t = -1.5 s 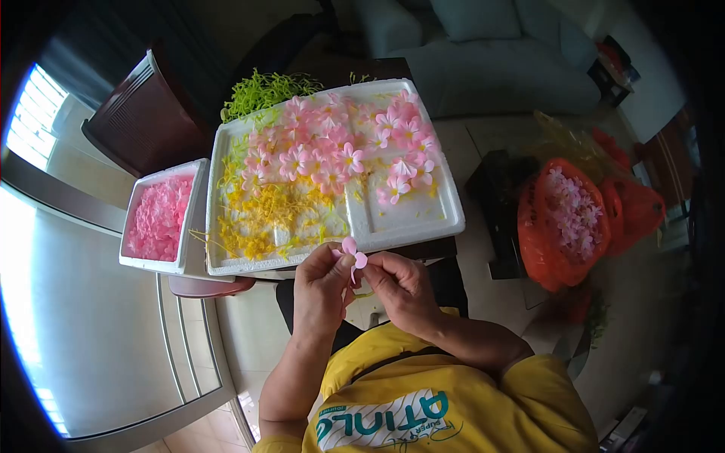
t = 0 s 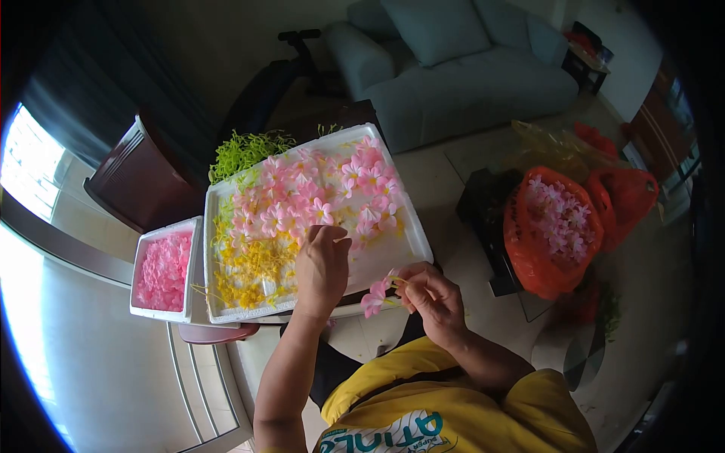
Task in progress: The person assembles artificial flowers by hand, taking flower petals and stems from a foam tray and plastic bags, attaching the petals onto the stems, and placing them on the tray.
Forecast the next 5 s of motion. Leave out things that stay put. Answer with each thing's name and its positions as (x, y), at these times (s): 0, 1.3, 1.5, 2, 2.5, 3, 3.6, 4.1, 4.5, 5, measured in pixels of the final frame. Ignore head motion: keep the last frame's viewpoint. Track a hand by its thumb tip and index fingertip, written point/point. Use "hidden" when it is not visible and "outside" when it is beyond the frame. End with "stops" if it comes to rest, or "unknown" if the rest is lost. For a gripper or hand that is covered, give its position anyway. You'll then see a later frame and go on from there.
pink flower sprig with green stem: (378, 294) (360, 329) (354, 329) (357, 328) (339, 327) hidden hidden hidden hidden hidden
pink fabric flower: (368, 223) (358, 294) (356, 296) (359, 296) (314, 295) hidden hidden hidden hidden hidden
pink fabric flower: (369, 216) (369, 216) (369, 216) (369, 216) (369, 216) (369, 216) (369, 216) (310, 236) (257, 254) (239, 310)
left hand: (345, 241)/(341, 235) (352, 293)/(358, 290) (351, 296)/(355, 298) (351, 296)/(355, 296) (312, 294)/(317, 293) (313, 304)/(315, 302) (318, 294)/(316, 282) (377, 233)/(365, 205) (253, 260)/(246, 249) (225, 316)/(222, 309)
right hand: (407, 289)/(399, 285) (374, 304)/(362, 303) (367, 304)/(356, 302) (361, 305)/(353, 306) (358, 307)/(346, 296) (579, 208)/(576, 202) (583, 227)/(586, 215) (536, 244)/(535, 226) (444, 267)/(436, 253) (303, 263)/(294, 264)

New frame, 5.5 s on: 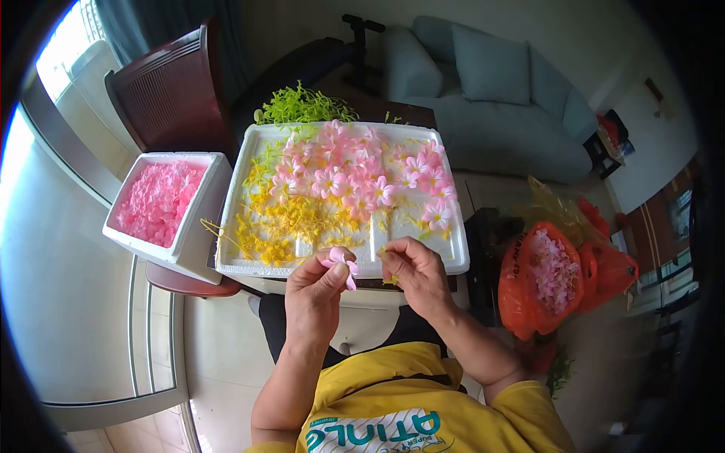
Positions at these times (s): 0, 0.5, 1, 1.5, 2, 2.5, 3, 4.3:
pink fabric flower: (341, 266) (368, 283) (367, 279) (374, 279) (388, 264) (447, 254) (447, 296) (406, 314)
green plastic stem: (389, 270) (394, 301) (393, 302) (401, 302) (414, 285) (469, 264) (472, 286) (426, 299)
pink fabric flower: (437, 215) (437, 215) (437, 215) (437, 215) (437, 215) (437, 215) hidden (412, 280)
left hand: (339, 264)/(341, 257) (368, 279)/(374, 276) (368, 277)/(372, 275) (380, 277)/(383, 277) (393, 266)/(398, 265) (442, 231)/(447, 214) (438, 218)/(451, 206) (417, 272)/(423, 274)
right hand: (385, 259)/(382, 258) (390, 292)/(384, 287) (386, 290)/(383, 291) (394, 290)/(390, 292) (415, 277)/(408, 277) (478, 272)/(469, 265) (482, 287)/(476, 279) (435, 285)/(423, 287)

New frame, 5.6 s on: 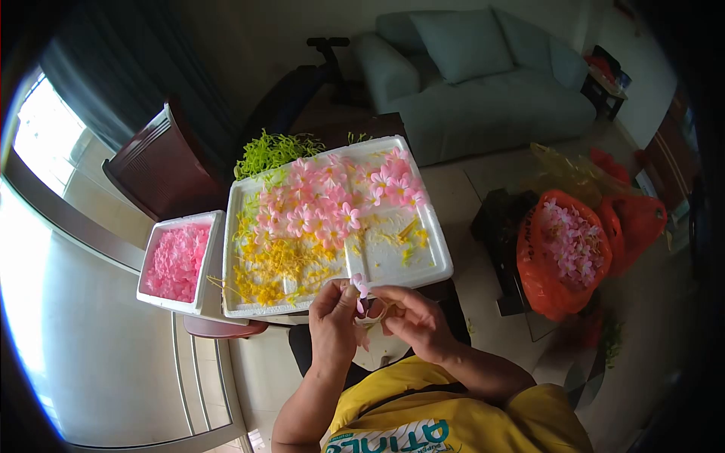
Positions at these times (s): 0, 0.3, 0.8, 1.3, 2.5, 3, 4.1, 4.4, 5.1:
pink fabric flower: (361, 334) (362, 327) (378, 319) (400, 339) (389, 356) (393, 359) hidden hidden hidden
green plastic stem: (379, 313) (382, 302) (398, 300) (394, 300) (381, 325) hidden hidden hidden hidden
pink fabric flower: (360, 290) (377, 284) (384, 301) (388, 318) (385, 342) (391, 344) hidden hidden hidden
pink fabric flower: hidden hidden hidden (352, 288) (367, 311) (376, 305) hidden hidden hidden
pink fabric flower: (349, 215) (349, 215) (349, 215) (349, 215) (349, 215) (349, 215) (349, 215) (349, 215) (333, 244)
left hand: (353, 287)/(360, 294) (365, 279)/(367, 285) (331, 233)/(324, 227) (350, 283)/(346, 279) (371, 310)/(375, 305) (374, 305)/(377, 303) (375, 311)/(376, 303) (346, 266)/(344, 254) (323, 249)/(320, 247)
right hand: (383, 312)/(373, 312) (399, 303)/(391, 296) (414, 293)/(403, 288) (398, 297)/(385, 295) (383, 315)/(374, 316) (385, 311)/(376, 315) (577, 236)/(575, 236) (586, 227)/(586, 217) (502, 243)/(499, 231)

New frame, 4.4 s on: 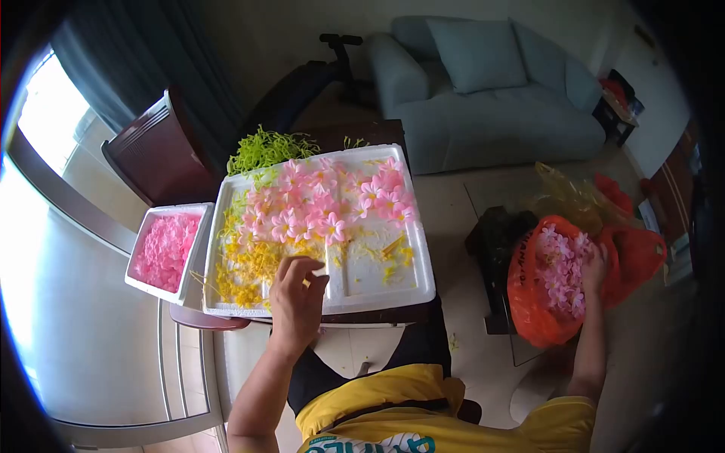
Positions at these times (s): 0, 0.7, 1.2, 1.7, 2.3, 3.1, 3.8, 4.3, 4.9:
pink fabric flower: (333, 228) (312, 257) (276, 289) (271, 291) (270, 306) (321, 323) (328, 328) (315, 299) (387, 318)
green plastic stem: (353, 143) (353, 143) (353, 143) (333, 129) (325, 256) (335, 341) (335, 350) (332, 329) (400, 311)
left hand: (322, 281)/(321, 269) (299, 262)/(296, 259) (266, 293)/(266, 286) (264, 294)/(260, 286) (264, 313)/(260, 307) (316, 325)/(318, 324) (327, 329)/(324, 328) (312, 300)/(315, 301) (358, 208)/(356, 195)
right hand: (583, 257)/(585, 247) (491, 272)/(489, 259) (344, 129)/(347, 131) (329, 121)/(333, 123) (323, 258)/(317, 249) (333, 329)/(328, 331) (334, 334)/(333, 337) (336, 336)/(331, 326) (413, 325)/(405, 319)

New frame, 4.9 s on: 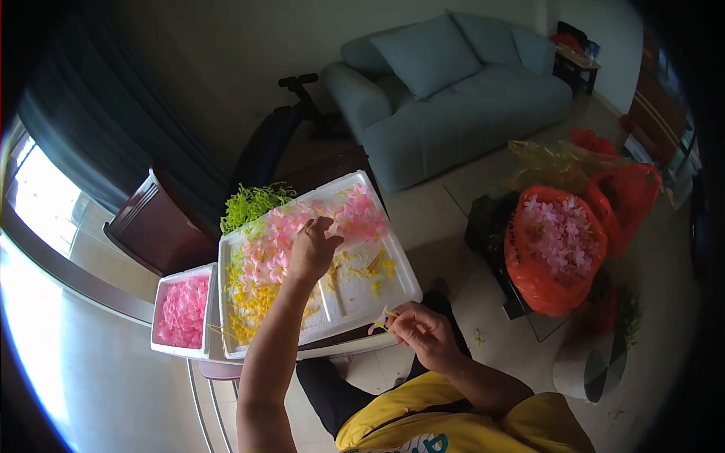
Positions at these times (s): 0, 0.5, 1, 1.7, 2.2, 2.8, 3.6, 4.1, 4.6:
pink fabric flower: (376, 325) (375, 335) (355, 360) (352, 375) (344, 381) (353, 377) (367, 369) (357, 373) (358, 379)
green plastic stem: (387, 316) (388, 327) (357, 343) (349, 357) (338, 365) (314, 349) (351, 346) (354, 351) (356, 357)
pink fabric flower: hidden (342, 239) (338, 336) (336, 349) (330, 345) (300, 335) (349, 360) (347, 367) (349, 372)
left hand: (334, 237)/(331, 226) (337, 246)/(335, 238) (336, 330)/(338, 326) (340, 343)/(344, 342) (331, 345)/(333, 343) (304, 334)/(308, 333) (308, 246)/(304, 240) (315, 282)/(314, 274) (323, 293)/(321, 286)
right hand: (398, 325)/(389, 321) (395, 320)/(383, 323) (361, 335)/(349, 332) (352, 351)/(345, 349) (341, 352)/(334, 353) (327, 353)/(318, 345) (361, 344)/(353, 339) (361, 347)/(353, 350) (362, 354)/(354, 357)

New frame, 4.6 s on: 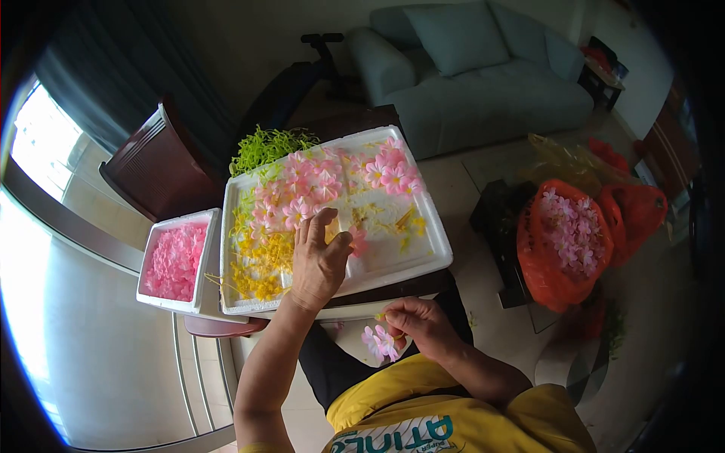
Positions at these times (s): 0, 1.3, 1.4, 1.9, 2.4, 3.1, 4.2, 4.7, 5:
pink fabric flower: (383, 345) (371, 334) (370, 336) (371, 343) (376, 352) (404, 350) hidden hidden hidden
green plastic stem: (383, 320) (375, 312) (374, 314) (370, 316) (372, 320) (399, 320) hidden hidden hidden
pink fabric flower: (374, 337) (368, 323) (367, 325) (363, 331) (370, 338) (398, 341) hidden hidden hidden
pink fabric flower: hidden (357, 298) (357, 301) (353, 305) (361, 303) (383, 301) hidden hidden hidden
left hand: (350, 246)/(350, 237) (358, 293)/(359, 294) (357, 296)/(358, 297) (354, 300)/(357, 300) (365, 300)/(368, 297) (388, 299)/(388, 299) (377, 316)/(379, 312) (362, 309)/(363, 303) (341, 245)/(331, 231)
right hand: (390, 317)/(380, 320) (379, 303)/(371, 296) (377, 306)/(369, 300) (376, 308)/(368, 308) (378, 308)/(373, 308) (399, 304)/(395, 310) (582, 217)/(582, 208) (584, 229)/(591, 213) (594, 241)/(596, 229)

